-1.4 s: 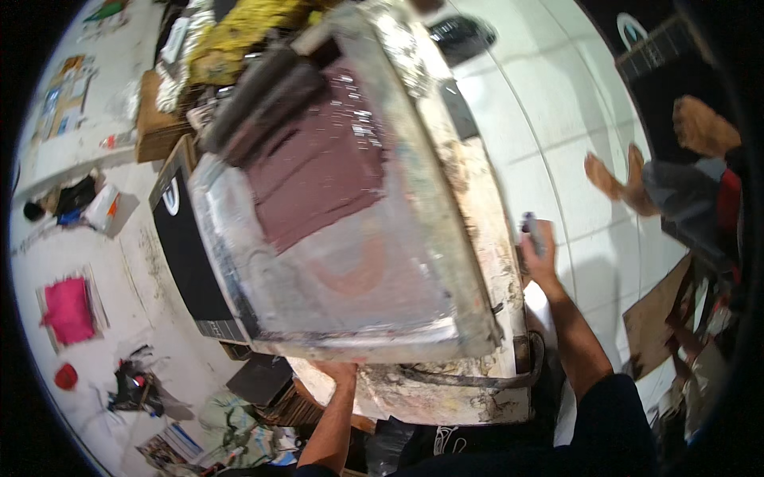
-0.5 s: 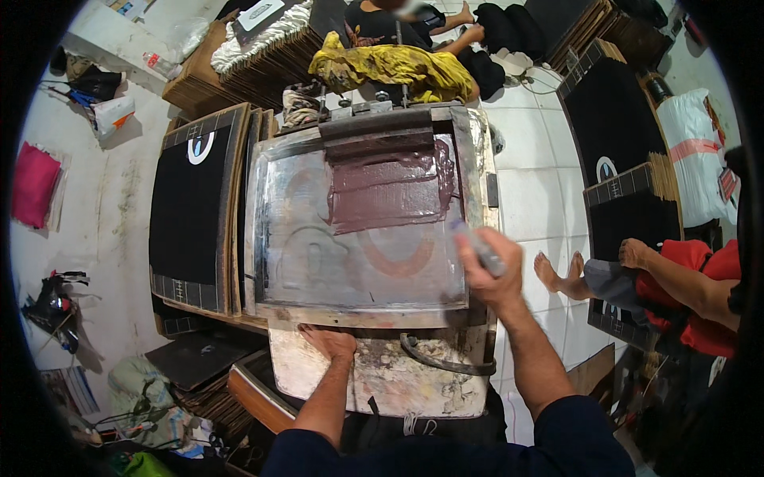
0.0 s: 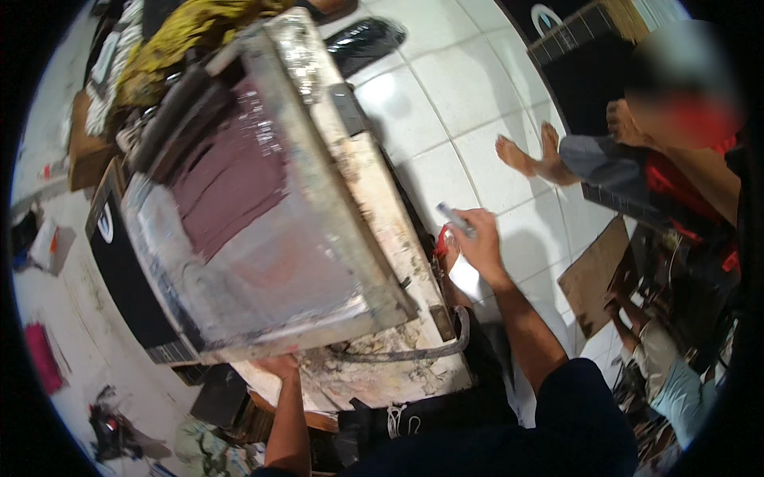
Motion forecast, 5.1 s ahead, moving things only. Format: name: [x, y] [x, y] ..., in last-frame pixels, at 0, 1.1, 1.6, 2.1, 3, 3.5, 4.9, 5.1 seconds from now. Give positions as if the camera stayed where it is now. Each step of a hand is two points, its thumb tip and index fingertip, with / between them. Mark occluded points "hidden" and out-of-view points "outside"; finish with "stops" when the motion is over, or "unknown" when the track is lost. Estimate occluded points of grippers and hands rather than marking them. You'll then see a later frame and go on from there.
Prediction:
wooden screen printing frame: [263, 221] [251, 214] [217, 242] [115, 190] [106, 55] [106, 64] [81, 107] [77, 114]
board with black printed shirt: [125, 274] [125, 274] [125, 274] [125, 274] [137, 294] [132, 304] [255, 303] [259, 294]
left hand: [261, 341]/[248, 337] [280, 324]/[254, 328] [216, 335]/[234, 308] [282, 288]/[286, 273] [215, 334]/[201, 327] [210, 347]/[196, 331] [253, 377]/[262, 383] [256, 364]/[252, 363]
right hand: [451, 229]/[456, 216] [485, 197]/[488, 190] [288, 323]/[285, 308] unknown

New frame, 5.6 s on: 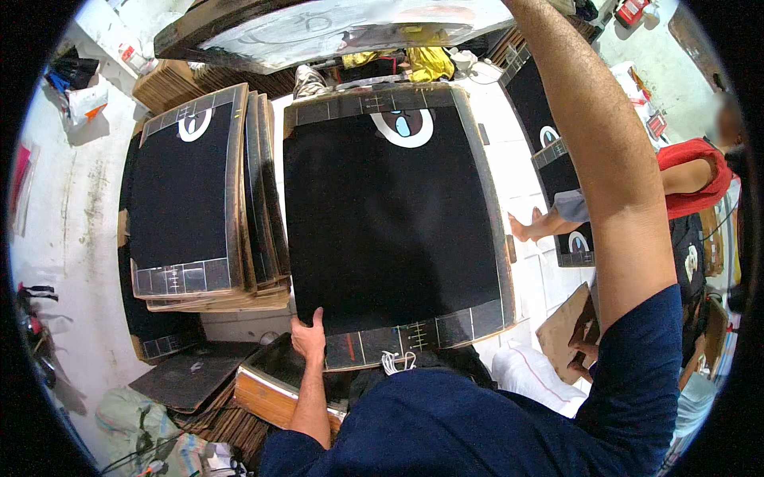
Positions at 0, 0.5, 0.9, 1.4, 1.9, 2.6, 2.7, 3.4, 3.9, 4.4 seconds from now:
wooden screen printing frame: [340, 26] [344, 25] [380, 140] [385, 172] stops
squeegee: hidden hidden [398, 65] [392, 96] [409, 121] [405, 101] [408, 120] [395, 121] [408, 142] [411, 111]
board with black printed shirt: [392, 224] [393, 222] [409, 272] stops
left hand: [321, 307]/[301, 319] [321, 306]/[293, 315] [285, 235]/[296, 212] [366, 262]/[347, 248] [359, 268]/[354, 247] [360, 268]/[355, 248] [360, 269]/[356, 248] [358, 271]/[352, 250] [352, 271]/[347, 250] [351, 270]/[343, 251]
right hand: outside outside [450, 153]/[456, 151] [401, 107]/[400, 76] [405, 122]/[403, 109] [403, 108]/[401, 99] [409, 120]/[405, 113] [396, 123]/[386, 112] [403, 140]/[398, 134] [408, 103]/[408, 102]

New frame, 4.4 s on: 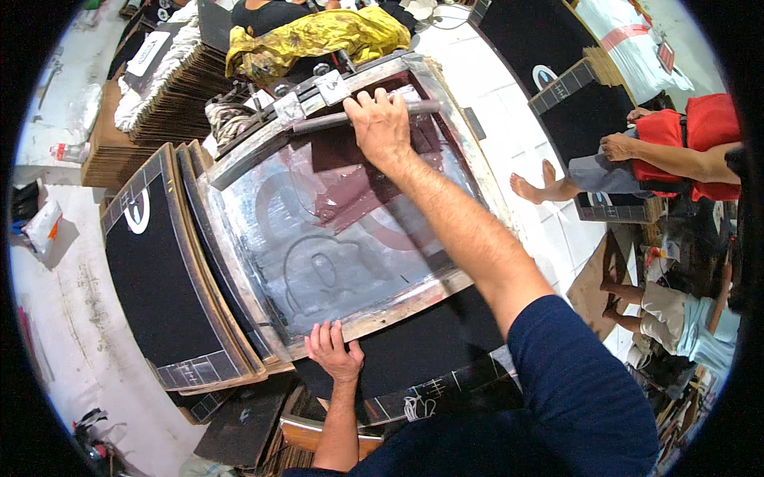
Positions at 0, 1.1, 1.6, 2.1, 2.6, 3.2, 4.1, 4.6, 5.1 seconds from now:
wooden screen printing frame: [352, 209] [352, 209] [352, 209] [352, 209] [352, 209] [352, 209] [346, 212] [313, 194] [264, 19]
squeegee: [364, 119] [372, 150] [366, 138] [383, 173] [383, 175] [378, 156] [388, 177] [429, 258] hidden
left hand: [351, 336]/[335, 321] [361, 333]/[348, 316] [361, 333]/[349, 318] [362, 333]/[349, 318] [360, 335]/[349, 318] [354, 340]/[342, 324] [355, 341]/[342, 324] [314, 360]/[276, 339] [243, 344]/[225, 339]
right hand: [356, 114]/[355, 112] [376, 151]/[365, 138] [373, 139]/[360, 127] [394, 160]/[379, 153] [395, 164]/[384, 159] [385, 159]/[375, 142] [400, 170]/[382, 161] [484, 254]/[460, 243] unknown

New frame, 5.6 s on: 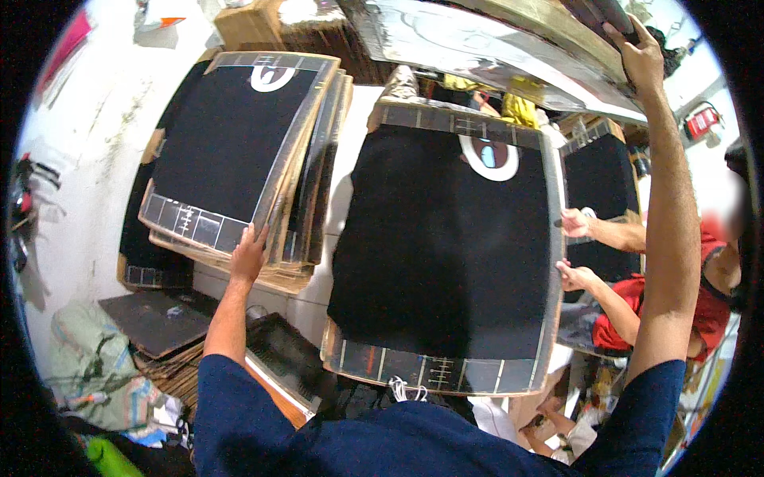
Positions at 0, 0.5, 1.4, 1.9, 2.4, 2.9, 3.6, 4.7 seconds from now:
wooden screen printing frame: [501, 45] [471, 37] [483, 46] [486, 51] [490, 47] [481, 161] [446, 198] [446, 198]
squeegee: [603, 17] outside [592, 27] [583, 75] [565, 133] [539, 193] [489, 140] [487, 198]
board with black printed shirt: [233, 149] [261, 176] [368, 252] [432, 251] [433, 246] [456, 290] stops
left hand: [258, 249]/[263, 226] [342, 273]/[357, 238] [282, 302]/[274, 311] [341, 279]/[316, 278] [341, 275]/[310, 275] [348, 209]/[374, 193] [390, 287]/[380, 261] [375, 278]/[380, 261]
right hand: [605, 25]/[619, 13] [588, 15]/outside [599, 27]/[610, 18] [600, 17]/[611, 4] [598, 11]/outside [558, 203]/[559, 186] [492, 148]/[490, 136] [492, 201]/[489, 190]

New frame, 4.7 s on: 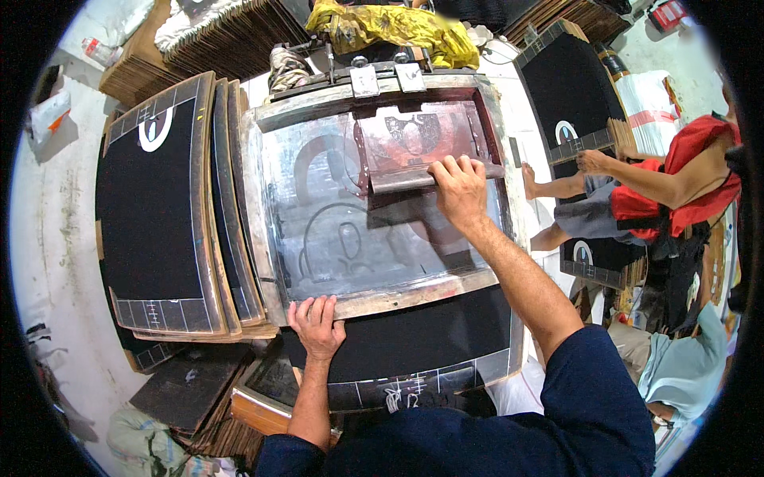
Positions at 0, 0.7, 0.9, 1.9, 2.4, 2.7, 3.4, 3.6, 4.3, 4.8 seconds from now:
wooden screen printing frame: [382, 197] [382, 197] [382, 197] [385, 203] [308, 15] [323, 5] outside outside [362, 0] [360, 12]
squeegee: [434, 180] [434, 163] [411, 99] [534, 127] hidden hidden hidden hidden outside outside
board with black printed shirt: [155, 209] [155, 209] [155, 209] [155, 209] [155, 209] [158, 212] [211, 231] [261, 273] [286, 266] [391, 246]
left hand: [336, 314]/[332, 298] [339, 321]/[331, 301] [338, 322]/[330, 302] [237, 314]/[177, 291] [227, 311]/[211, 299] [227, 313]/[213, 294] [327, 317]/[339, 281] [417, 330]/[432, 299] [238, 382]/[250, 386] [303, 345]/[282, 344]
right hand: [443, 181]/[434, 171] [436, 163]/[432, 145] [412, 106]/[410, 88] [593, 173]/[618, 130] unknown

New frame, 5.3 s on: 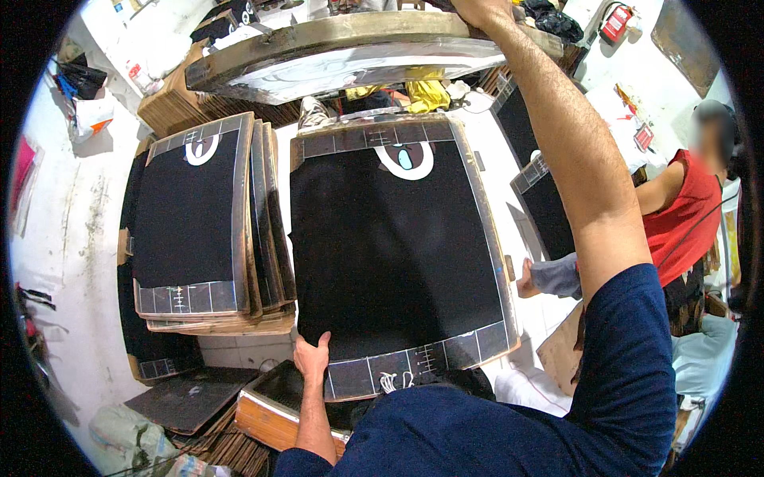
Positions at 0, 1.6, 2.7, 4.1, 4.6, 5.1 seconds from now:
wooden screen printing frame: [364, 60] [380, 31] hidden [383, 197] stops
squeegee: hidden hidden hidden [403, 131] [403, 131] [419, 181]
board with black printed shirt: [394, 253] [399, 221] [407, 221] [410, 295] stops
left hand: [326, 334]/[304, 337] [412, 157]/[387, 128] [464, 201]/[460, 187] [363, 295]/[358, 276] stops

